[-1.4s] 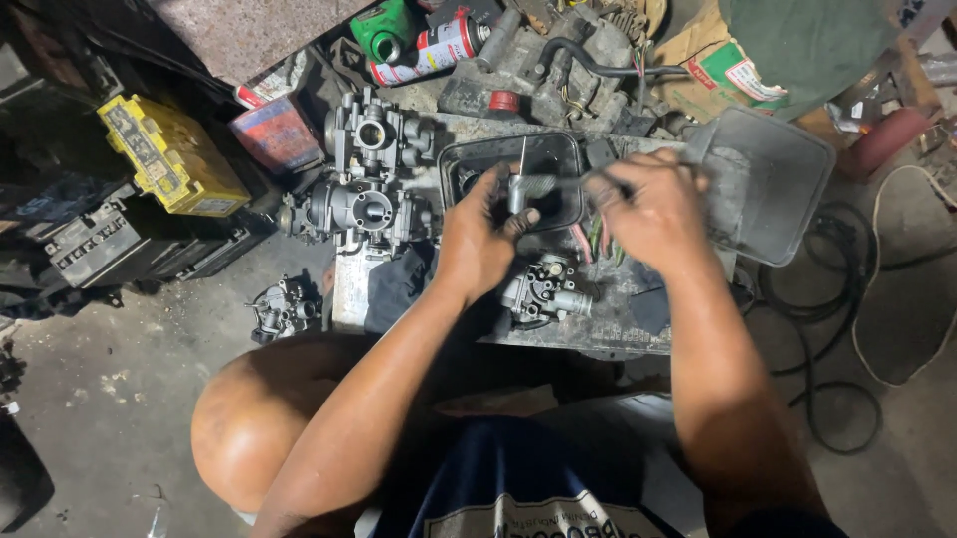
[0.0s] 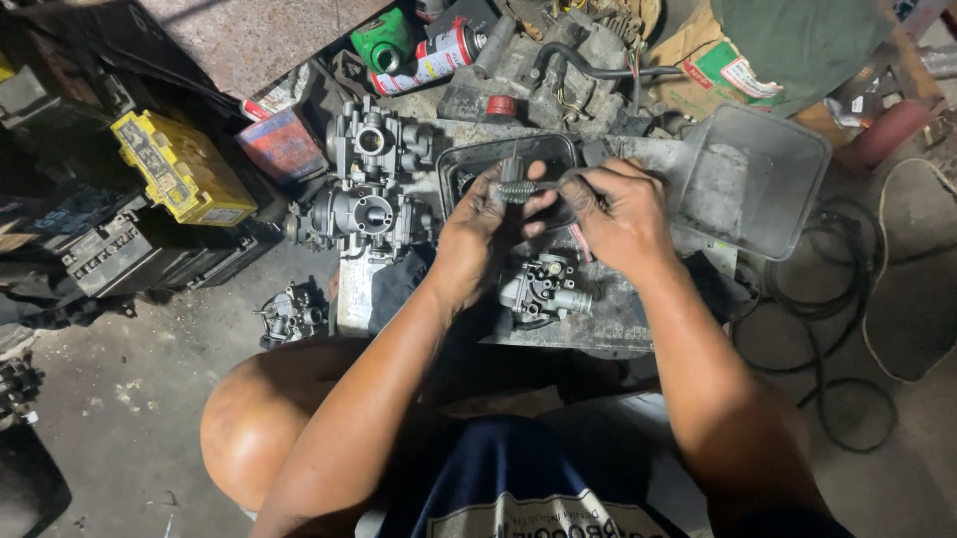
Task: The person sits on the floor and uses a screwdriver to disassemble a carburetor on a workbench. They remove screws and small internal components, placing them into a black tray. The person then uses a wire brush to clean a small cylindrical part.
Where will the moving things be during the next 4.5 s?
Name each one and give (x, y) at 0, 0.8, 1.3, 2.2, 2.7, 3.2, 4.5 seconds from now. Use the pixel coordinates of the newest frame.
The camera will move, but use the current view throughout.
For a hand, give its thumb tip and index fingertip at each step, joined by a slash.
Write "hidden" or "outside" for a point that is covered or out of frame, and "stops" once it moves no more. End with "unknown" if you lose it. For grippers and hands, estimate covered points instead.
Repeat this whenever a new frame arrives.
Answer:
cylindrical carburetor slide with needle: (513, 197) (517, 196) (537, 197) (530, 198) (533, 200) (528, 197) (511, 204)
small wire brush: (565, 184) (571, 170) (581, 175) (600, 159) (590, 161) (590, 167) (597, 184)
left hand: (496, 191)/(515, 168) (499, 191)/(516, 165) (534, 208)/(536, 167) (536, 213)/(527, 175) (538, 215)/(534, 177) (523, 207)/(526, 175) (534, 218)/(533, 186)
right hand: (568, 182)/(565, 188) (577, 173)/(578, 166) (586, 178)/(585, 176) (597, 161)/(609, 156) (581, 164)/(594, 160) (598, 166)/(598, 169) (590, 184)/(595, 176)

